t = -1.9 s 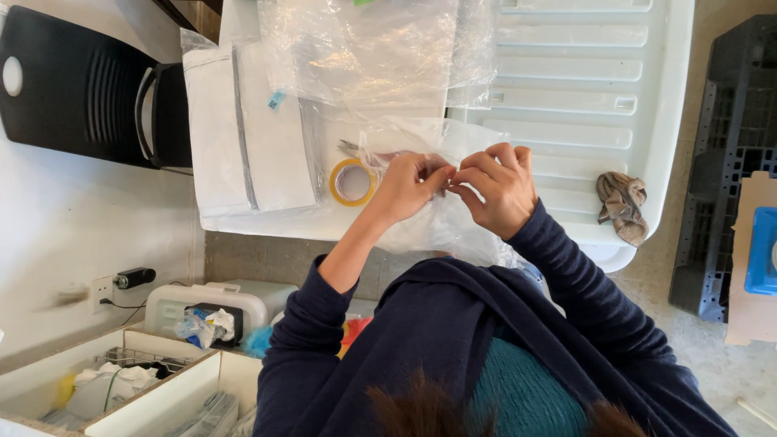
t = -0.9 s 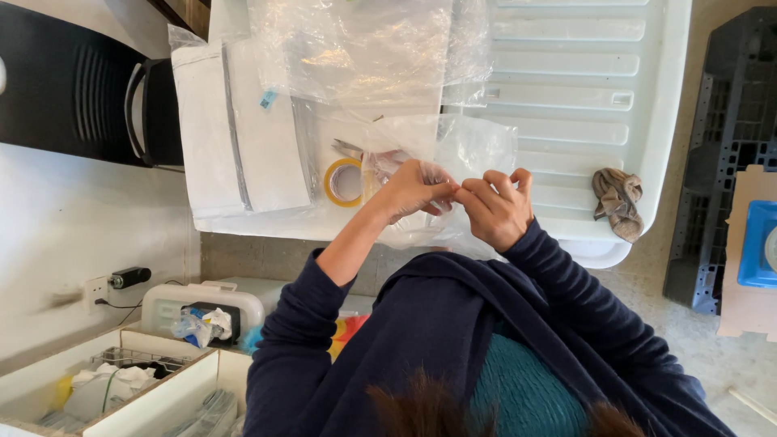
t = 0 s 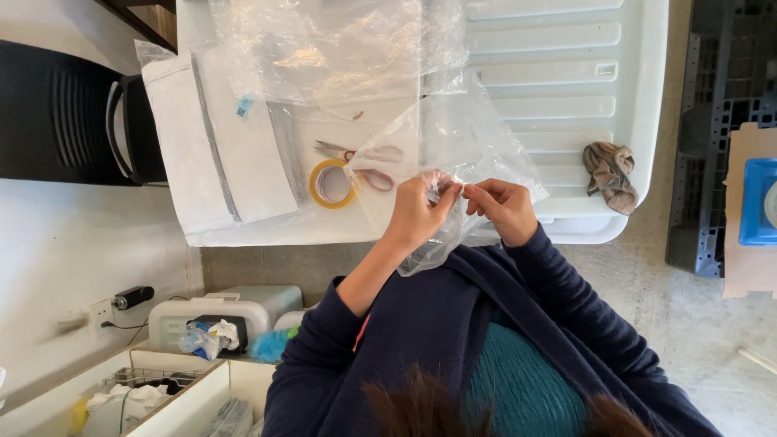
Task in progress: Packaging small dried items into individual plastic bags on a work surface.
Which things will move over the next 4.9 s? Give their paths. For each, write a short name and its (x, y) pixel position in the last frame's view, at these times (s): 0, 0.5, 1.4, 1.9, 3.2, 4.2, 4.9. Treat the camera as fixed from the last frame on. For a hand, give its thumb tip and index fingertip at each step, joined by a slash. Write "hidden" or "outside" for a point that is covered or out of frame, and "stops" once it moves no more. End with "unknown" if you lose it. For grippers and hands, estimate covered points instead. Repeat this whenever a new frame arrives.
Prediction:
clear plastic bag: (446, 160) (452, 162) (453, 155) (455, 159) (462, 157) (468, 157) (476, 155)
left hand: (464, 189)/(458, 192) (450, 184)/(457, 191) (466, 195)/(465, 197) (482, 201)/(476, 202) (473, 194)/(473, 199) (472, 197)/(473, 201) (481, 195)/(477, 199)
right hand: (466, 186)/(466, 197) (470, 200)/(468, 205) (473, 206)/(475, 208) (479, 206)/(477, 208) (482, 198)/(478, 203) (495, 202)/(495, 210) (495, 191)/(498, 203)

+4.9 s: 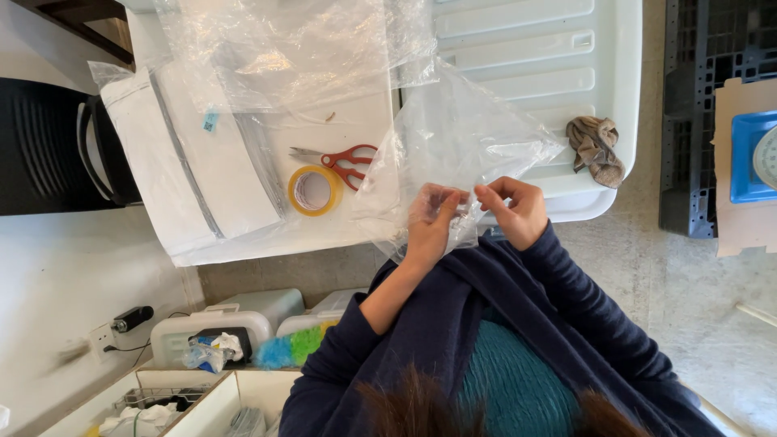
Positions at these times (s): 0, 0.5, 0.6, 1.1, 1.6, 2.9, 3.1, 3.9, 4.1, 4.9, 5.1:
clear plastic bag: (452, 152) (453, 156) (456, 156) (463, 153) (461, 152) (472, 175) (457, 180) (436, 178) (435, 176) (436, 156) (432, 160)
strip of clear tape: hidden hidden hidden hidden hidden hidden hidden (458, 165) (463, 156) (474, 141) hidden
left hand: (460, 192)/(457, 196) (464, 184)/(464, 192) (465, 185)/(466, 193) (485, 195)/(478, 196) (477, 191)/(478, 197) (464, 176)/(469, 193) (464, 173)/(462, 191) (453, 197)/(457, 149) (449, 191)/(456, 169) (467, 182)/(466, 168) (471, 182)/(468, 163)
right hand: (475, 186)/(479, 199) (477, 197)/(472, 207) (482, 199)/(477, 209) (479, 208)/(481, 215) (490, 206)/(485, 217) (478, 204)/(473, 189) (462, 211)/(468, 193) (467, 172)/(472, 172) (477, 166)/(480, 165) (481, 146)/(488, 138) (494, 151)/(501, 142)

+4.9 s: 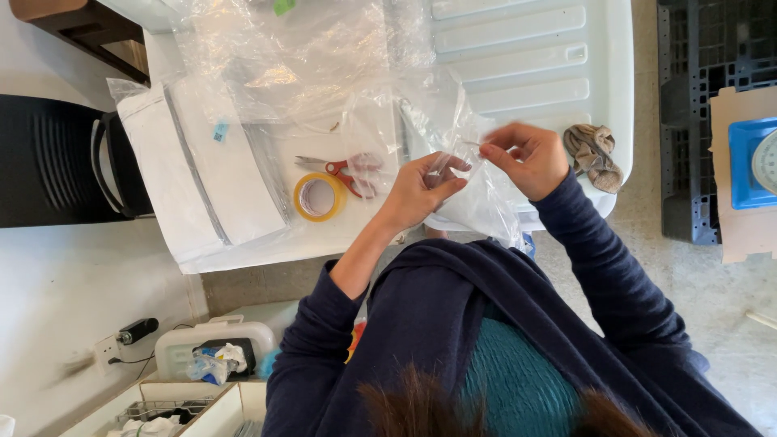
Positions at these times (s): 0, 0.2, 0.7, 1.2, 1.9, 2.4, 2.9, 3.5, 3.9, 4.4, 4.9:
clear plastic bag: (435, 158) (431, 162) (438, 180) (444, 185) (447, 189) (451, 189) (450, 182) stops
left hand: (465, 182)/(464, 169) (469, 182)/(465, 165) (467, 188)/(473, 163) (470, 199)/(478, 171) (480, 183)/(485, 177) (485, 191)/(490, 174) (483, 189)/(488, 176) (488, 192)/(491, 187) (491, 195)/(493, 189) (489, 192)/(492, 181) (486, 190)/(493, 179)
right hand: (478, 148)/(484, 141) (490, 152)/(497, 143) (476, 161)/(476, 164) (478, 171)/(482, 169) (489, 184)/(493, 179) (497, 175)/(496, 178) (494, 175)/(493, 177) (494, 185)/(494, 186) (502, 183)/(500, 192) (502, 178)/(501, 189) (497, 178)/(497, 181)

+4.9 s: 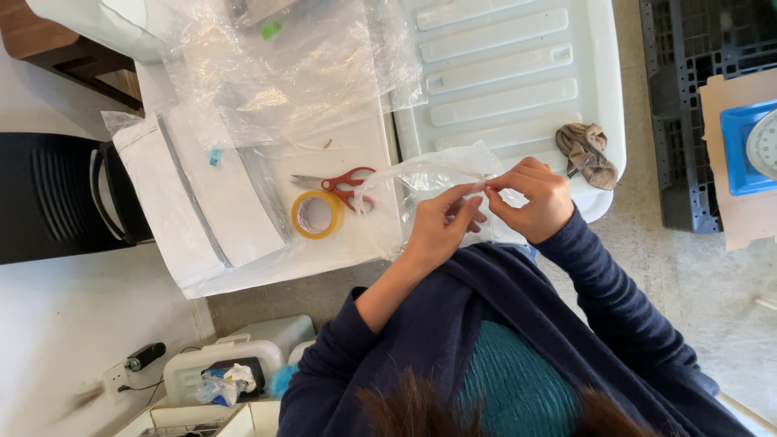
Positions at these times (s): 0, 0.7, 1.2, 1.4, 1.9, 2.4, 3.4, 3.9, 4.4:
clear plastic bag: (447, 194) (451, 198) (447, 197) (448, 197) (444, 196) (445, 198) (460, 183) (511, 99) outside
strip of clear tape: hidden (488, 184) (489, 190) (491, 188) (482, 188) (483, 187) (583, 120) (658, 115) (745, 101)
left hand: (479, 199)/(485, 188) (472, 200)/(483, 193) (482, 201)/(492, 193) (475, 200)/(486, 198) (476, 199)/(486, 193) (469, 197)/(481, 194) (398, 189)/(409, 194) (548, 22)/(552, 40) (536, 99)/(540, 100)
right hand: (489, 187)/(489, 190) (503, 181)/(502, 186) (497, 186)/(495, 196) (503, 182)/(504, 184) (489, 190)/(488, 187) (491, 187)/(492, 186) (597, 124)/(598, 126) (680, 117)/(680, 119) outside/(775, 96)

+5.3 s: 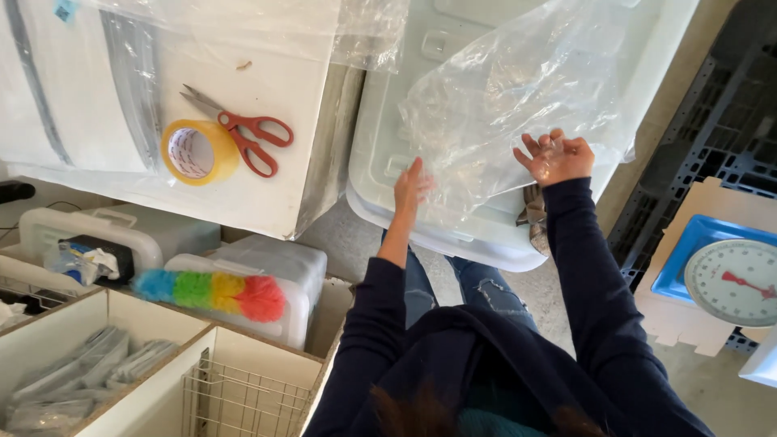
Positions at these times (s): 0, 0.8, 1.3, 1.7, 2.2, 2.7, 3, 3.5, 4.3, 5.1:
clear plastic bag: (516, 109) (468, 97) (469, 94) (466, 95) (477, 97) (477, 95) (479, 91) (470, 92) stops
strip of clear tape: (552, 151) (559, 124) (569, 126) (571, 120) (484, 139) (515, 132) (519, 127) (479, 158) (404, 197) (385, 204)
left hand: (417, 157)/(422, 169) (372, 135)/(384, 129) (368, 138)/(375, 140) (369, 148)/(343, 143) (423, 176)/(392, 132) (438, 179)/(426, 143) (438, 179)/(426, 144) (477, 161)/(447, 144) (393, 182)/(387, 152) (378, 220)/(374, 167)
right hand: (568, 143)/(558, 137) (566, 123)/(557, 119) (569, 124)/(564, 124) (572, 120)/(568, 119) (491, 135)/(486, 139) (526, 128)/(521, 134) (531, 125)/(526, 129) (495, 166)/(494, 171) (429, 196)/(425, 199) (393, 201)/(399, 188)

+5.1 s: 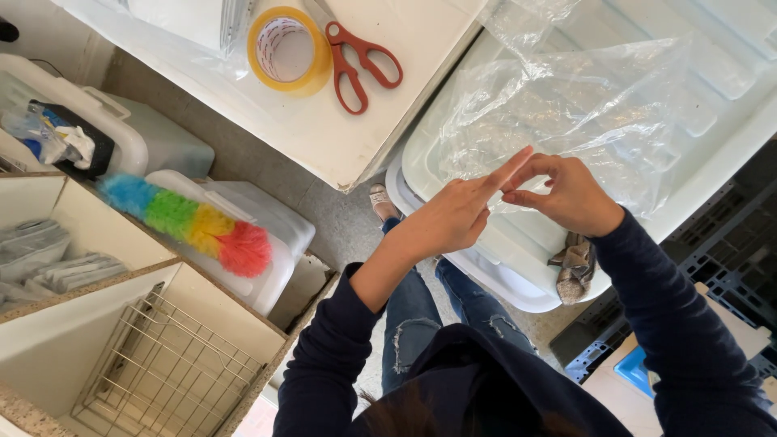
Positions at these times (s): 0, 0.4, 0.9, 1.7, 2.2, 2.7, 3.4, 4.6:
strip of clear tape: (498, 198) (507, 209) (511, 216) (530, 208) (522, 207) hidden hidden hidden
left hand: (483, 212)/(524, 152) (494, 221)/(538, 165) (507, 208)/(510, 203) (519, 198)/(522, 159) (508, 225)/(524, 209) (495, 253)/(506, 246) (375, 198)/(356, 176) (341, 110)/(314, 66)
right hand: (501, 198)/(509, 188) (510, 209)/(513, 206) (526, 213)/(529, 210) (539, 214)/(542, 215) (542, 183)/(549, 184) (551, 150)/(559, 149) (534, 160)/(541, 156) (495, 159)/(500, 152)

